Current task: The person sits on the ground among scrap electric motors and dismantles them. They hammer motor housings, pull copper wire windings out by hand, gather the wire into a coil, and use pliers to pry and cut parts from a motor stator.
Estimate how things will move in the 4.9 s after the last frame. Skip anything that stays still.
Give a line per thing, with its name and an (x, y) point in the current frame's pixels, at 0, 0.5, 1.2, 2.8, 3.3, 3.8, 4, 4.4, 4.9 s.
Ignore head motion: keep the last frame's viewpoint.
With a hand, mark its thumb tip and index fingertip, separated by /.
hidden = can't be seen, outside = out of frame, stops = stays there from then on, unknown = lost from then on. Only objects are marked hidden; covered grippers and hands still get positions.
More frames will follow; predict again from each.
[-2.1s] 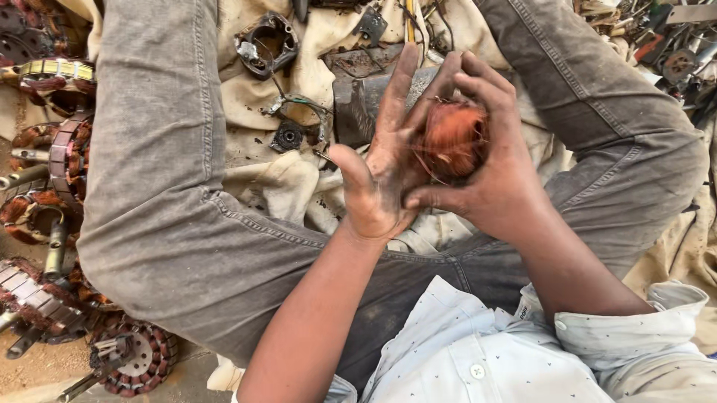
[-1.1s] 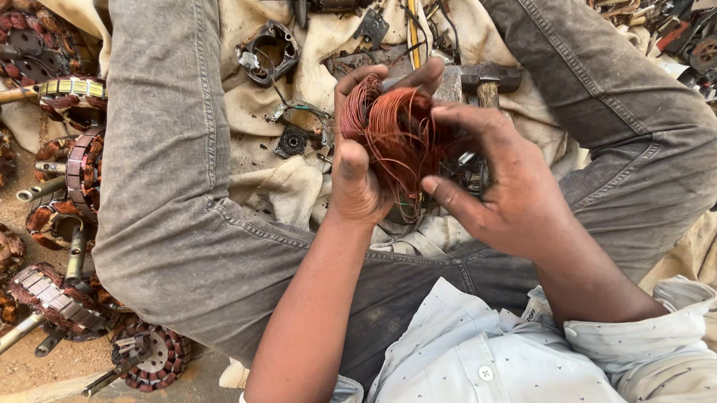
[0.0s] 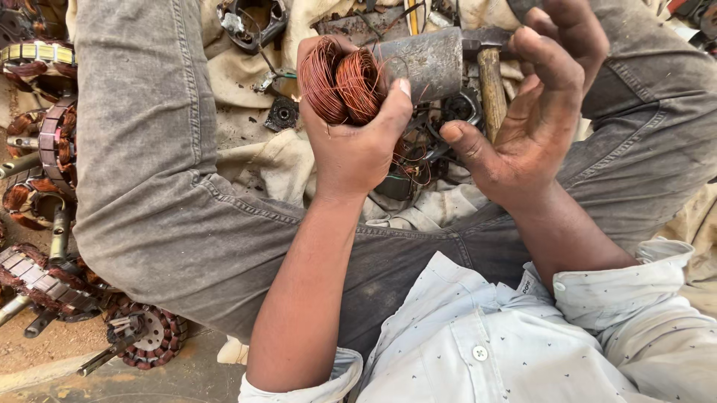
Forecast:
copper wire coil: (343, 85) (457, 95) (617, 46) hidden hidden hidden hidden hidden hidden
motor stator with yellow tape and wire leads: (397, 179) (397, 179) (397, 179) (397, 179) (389, 182) (457, 160) (439, 45) (418, 58) (397, 66)
left hand: (403, 87)/(360, 66) (431, 156)/(407, 39) (256, 48)/(288, 3) (333, 14)/(330, 1) (353, 42)/(351, 34) (289, 22)/(298, 19) (320, 59)/outside (429, 105)/(378, 4) (423, 109)/(381, 16)
right hand: (447, 138)/(524, 40) (507, 147)/(475, 25) (618, 42)/(616, 21) outside (398, 210)/(387, 159) (451, 214)/(453, 118) (411, 108)/(478, 10) (421, 123)/(434, 73) (569, 36)/(543, 56)

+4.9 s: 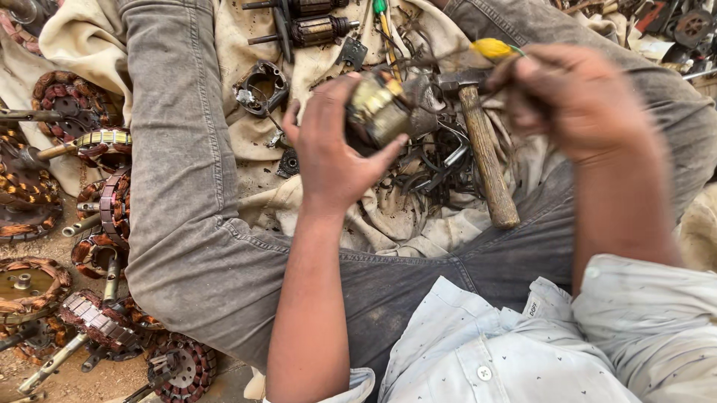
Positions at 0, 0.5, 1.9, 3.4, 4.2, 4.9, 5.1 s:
left hand: (407, 143)/(357, 76) (396, 154)/(367, 83) (403, 158)/(354, 77) (409, 140)/(369, 69) (418, 152)/(374, 78) stops
right hand: (521, 69)/(504, 87) (452, 60)/(470, 17) (505, 116)/(538, 31) (402, 95)/(414, 95) (437, 87)/(443, 90) (454, 68)/(454, 44) (423, 88)/(444, 56)

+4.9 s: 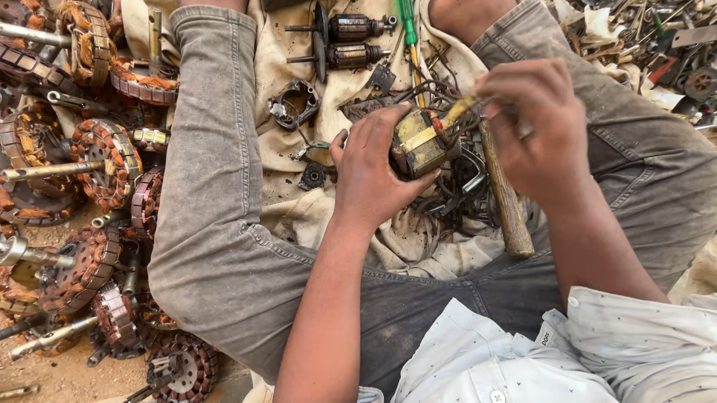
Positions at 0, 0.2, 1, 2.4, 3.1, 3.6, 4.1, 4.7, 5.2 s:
motor stator with yellow tape and wire leads: (419, 142) (419, 144) (418, 151) (425, 155) (421, 151) (423, 145) (411, 152) (405, 155) (413, 151)
left hand: (435, 179)/(407, 105) (437, 180)/(409, 107) (435, 185)/(414, 111) (435, 176)/(417, 113) (433, 184)/(414, 110) (435, 181)/(415, 107) (426, 187)/(403, 110) (417, 187)/(399, 115) (425, 185)/(402, 113)
right hand: (485, 106)/(487, 85) (454, 121)/(476, 94) (436, 132)/(426, 130) (440, 170)/(433, 130) (503, 164)/(497, 132) (708, 180)/outside outside (713, 155)/outside (699, 131)/outside

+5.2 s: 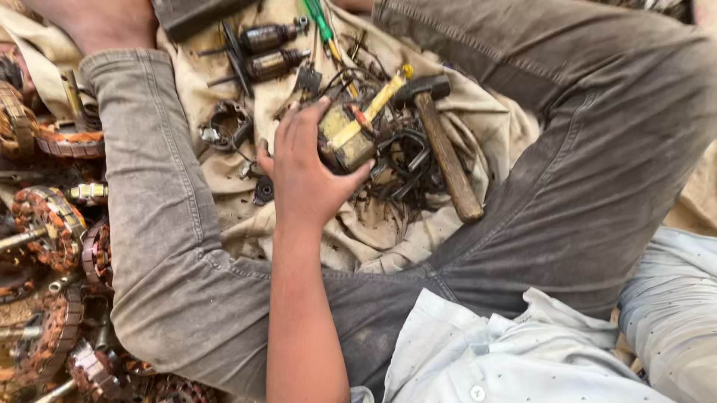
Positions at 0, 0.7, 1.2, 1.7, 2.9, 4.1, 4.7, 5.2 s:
motor stator with yellow tape and wire leads: (346, 137) (163, 165) (62, 234) (227, 155) (325, 144) (325, 109) (335, 120) (347, 134)
left hand: (370, 167)/(323, 103) (158, 156)/(144, 147) (19, 269)/(51, 217) (219, 146)/(214, 130) (358, 165)/(295, 114) (355, 156)/(285, 85) (362, 154)/(310, 95) (370, 169)/(328, 109)
right hand: (623, 49)/(643, 8) (449, 118)/(449, 79) (438, 157)/(441, 102) (438, 159)/(432, 100) (426, 157)/(419, 94) (432, 101)/(436, 57) (414, 120)/(420, 75) (411, 126)/(417, 80)

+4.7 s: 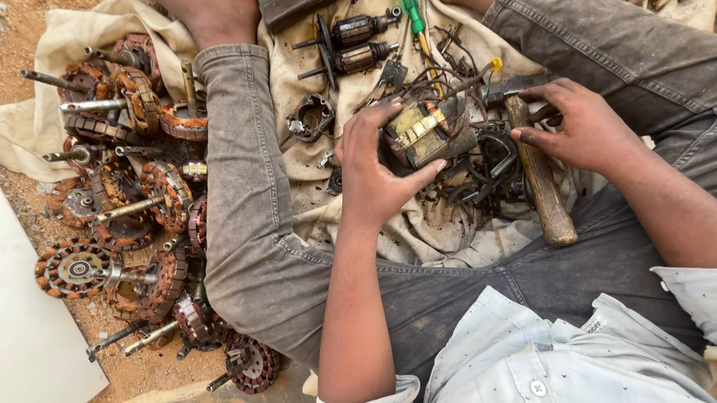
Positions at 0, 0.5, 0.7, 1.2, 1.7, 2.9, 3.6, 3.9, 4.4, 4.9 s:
motor stator with yellow tape and wire leads: (418, 132) (428, 147) (427, 146) (421, 143) (428, 147) (430, 139) (430, 141) (433, 150) (433, 152) (432, 134)
left hand: (441, 168)/(398, 107) (446, 182)/(413, 123) (446, 181)/(413, 122) (445, 179)/(411, 119) (443, 182)/(412, 121) (449, 174)/(417, 113) (446, 170)/(419, 117) (442, 172)/(423, 124) (450, 176)/(425, 125) (450, 172)/(415, 109)
right hand: (501, 133)/(516, 84) (496, 139)/(511, 88) (501, 127)/(513, 86) (436, 155)/(444, 128) (465, 134)/(475, 113) (465, 114)/(482, 110) (432, 173)/(443, 132) (430, 186)/(441, 138) (429, 188)/(444, 143) (554, 130)/(581, 100)

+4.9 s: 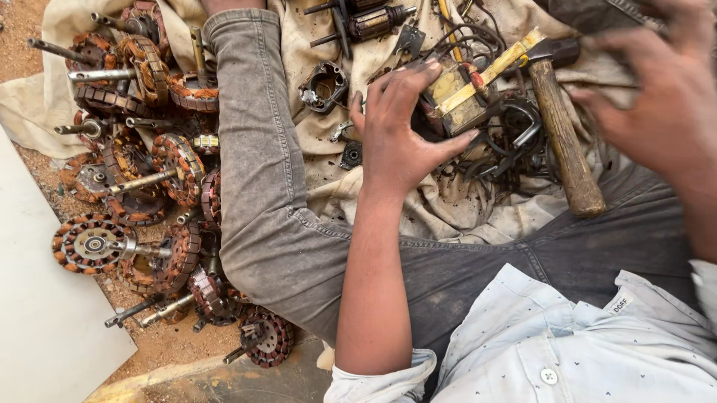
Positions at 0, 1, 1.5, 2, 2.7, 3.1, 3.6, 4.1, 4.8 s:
motor stator with yellow tape and wire leads: (455, 98) (452, 102) (450, 101) (351, 123) (323, 120) (429, 103) (430, 90) (423, 90) (441, 90)
wooden-handled hammer: (556, 118) (553, 113) (570, 82) (533, 84) (450, 16) hidden hidden hidden hidden
bunch of metal motor brackets: (514, 134) (514, 134) (514, 134) (514, 134) (531, 120) (507, 144) (565, 101) (550, 92) (526, 77)
left hand: (473, 141)/(438, 71) (468, 142)/(434, 72) (476, 143)/(436, 70) (365, 124)/(319, 104) (308, 122)/(297, 102) (450, 129)/(404, 83) (460, 123)/(406, 69) (453, 124)/(401, 74) (464, 116)/(408, 60)
right hand: (585, 94)/(618, 59) (552, 165)/(555, 86) (583, 146)/(573, 115) (551, 158)/(550, 94) (537, 137)/(540, 80) (514, 184)/(520, 120) (585, 123)/(581, 93) unknown

